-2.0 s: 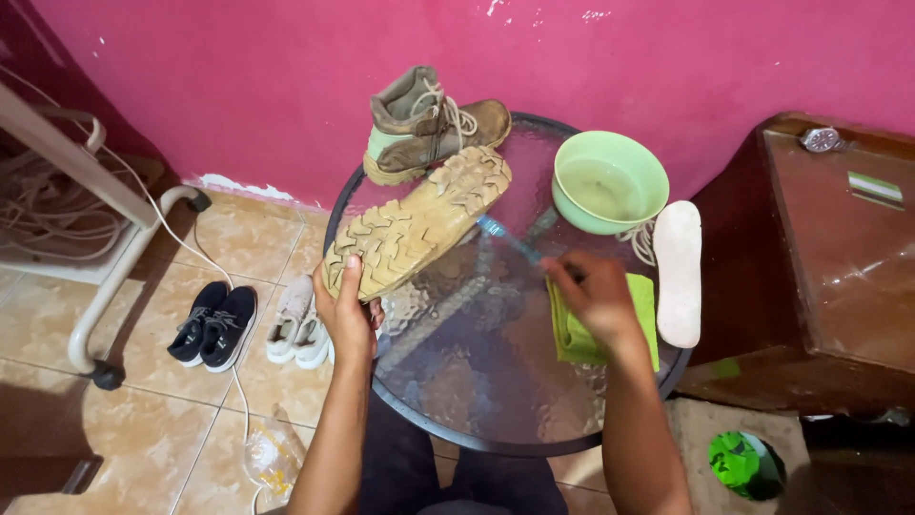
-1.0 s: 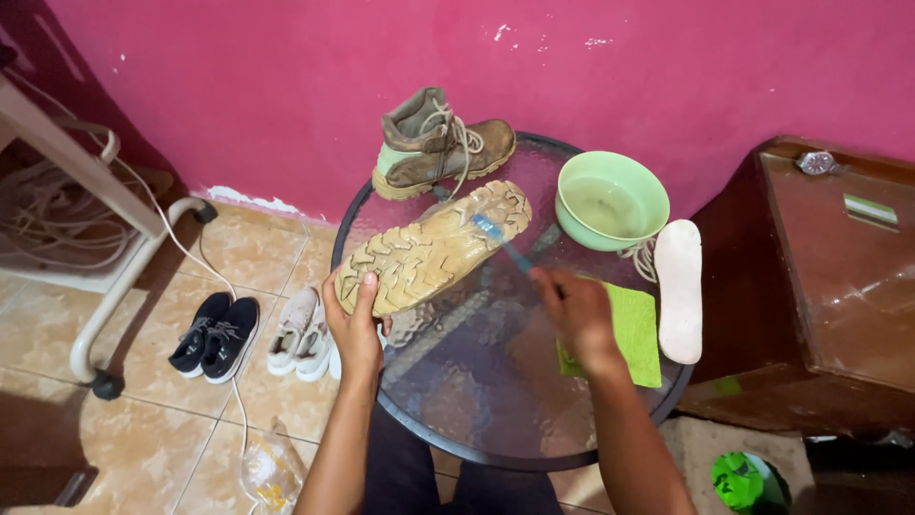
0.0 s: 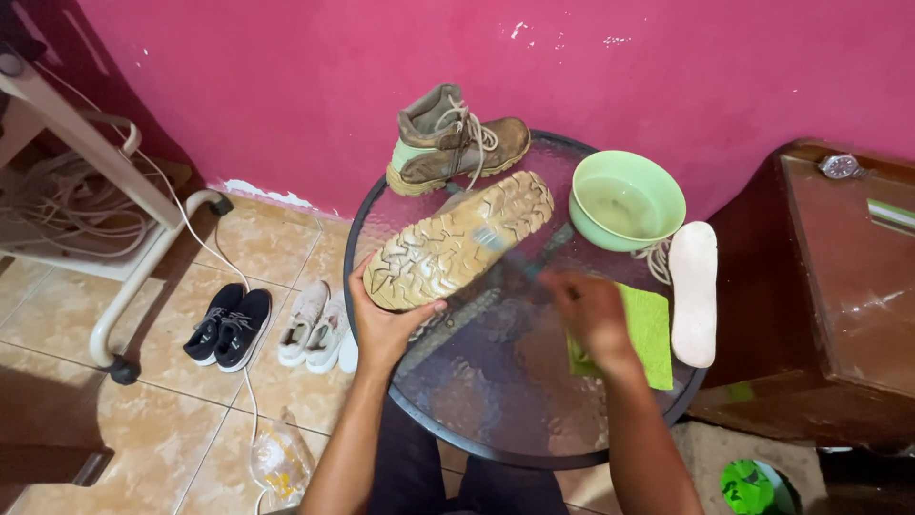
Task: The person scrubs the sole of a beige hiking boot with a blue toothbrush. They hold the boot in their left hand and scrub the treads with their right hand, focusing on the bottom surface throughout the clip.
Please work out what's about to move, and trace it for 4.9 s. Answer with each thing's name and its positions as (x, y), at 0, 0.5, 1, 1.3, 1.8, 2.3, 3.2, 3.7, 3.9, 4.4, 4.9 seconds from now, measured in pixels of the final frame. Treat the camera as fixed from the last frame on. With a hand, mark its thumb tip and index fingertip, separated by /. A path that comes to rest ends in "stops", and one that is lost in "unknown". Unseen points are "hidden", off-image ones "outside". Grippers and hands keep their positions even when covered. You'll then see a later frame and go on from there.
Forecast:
beige hiking boot: (457, 242) (466, 246) (471, 257) (478, 264) stops
blue toothbrush: (518, 260) (581, 229) (565, 237) (555, 240) (566, 236) (570, 239) (558, 239) (564, 243) (563, 232) (539, 238) (548, 234)
left hand: (447, 310)/(371, 258) (454, 319)/(393, 250) (445, 332)/(397, 255) (448, 336)/(407, 259) (452, 337)/(409, 256) stops
right hand: (543, 280)/(549, 296) (601, 257)/(594, 269) (580, 262)/(579, 279) (571, 263)/(572, 279) (581, 262)/(578, 276) (581, 264)/(579, 280) (574, 263)/(576, 283) (579, 265)/(589, 293) (570, 251)/(582, 281) (548, 259)/(561, 286) (562, 256)/(572, 280)

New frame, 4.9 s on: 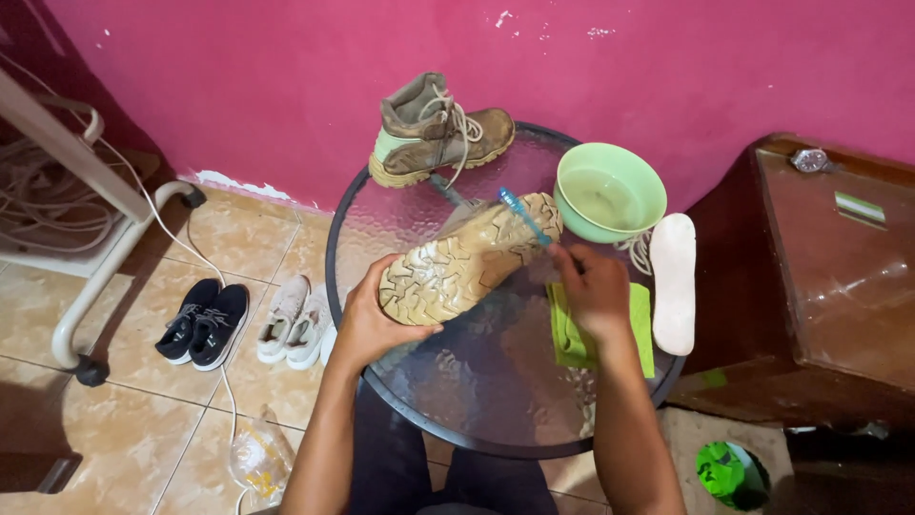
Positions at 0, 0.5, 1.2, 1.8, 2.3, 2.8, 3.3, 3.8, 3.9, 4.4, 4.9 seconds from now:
beige hiking boot: (467, 260) (469, 262) (468, 256) (463, 248) (454, 242) (461, 245) (455, 238) (463, 245) (458, 241) (448, 233) (455, 242)
blue toothbrush: (536, 229) (564, 229) (565, 225) (551, 239) (567, 239) (566, 246) (552, 242) (538, 237) (545, 244) (534, 250) (508, 262)
left hand: (435, 336)/(401, 253) (436, 337)/(401, 253) (436, 333)/(398, 254) (435, 326)/(391, 251) (432, 318)/(386, 249) (435, 322)/(392, 249) (433, 315)/(387, 247) (438, 323)/(393, 250) (432, 318)/(386, 249) (428, 311)/(380, 248) (433, 321)/(386, 253)
right hand: (550, 251)/(559, 275) (574, 251)/(579, 276) (576, 241)/(582, 273) (569, 263)/(575, 284) (584, 265)/(589, 288) (587, 272)/(590, 295) (572, 264)/(575, 283) (558, 265)/(564, 285) (570, 271)/(573, 291) (562, 278)/(566, 301) (533, 279)/(541, 299)

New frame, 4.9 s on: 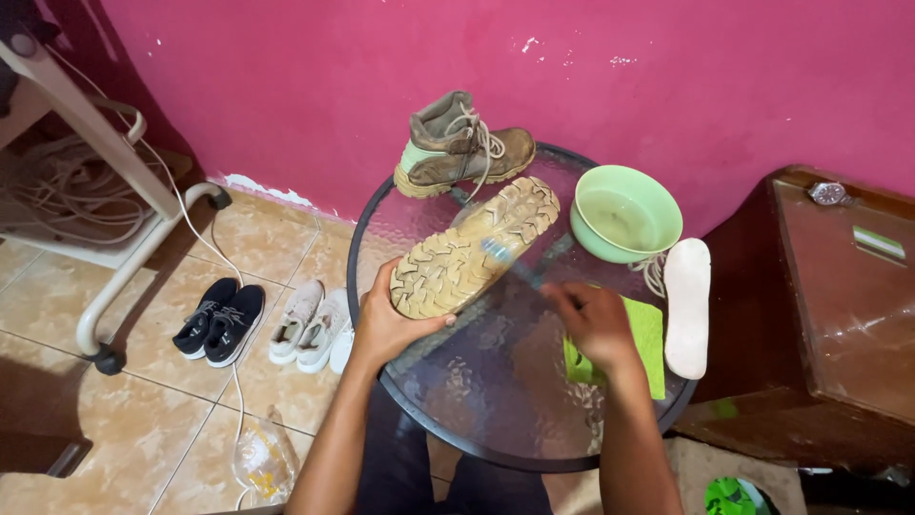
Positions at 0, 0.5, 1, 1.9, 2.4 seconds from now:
blue toothbrush: (523, 272) (514, 275) (519, 270) (534, 288) (520, 274)
right hand: (548, 289)/(554, 310) (537, 297)/(542, 314) (542, 291)/(546, 314) (563, 303)/(566, 322) (538, 293)/(540, 304)

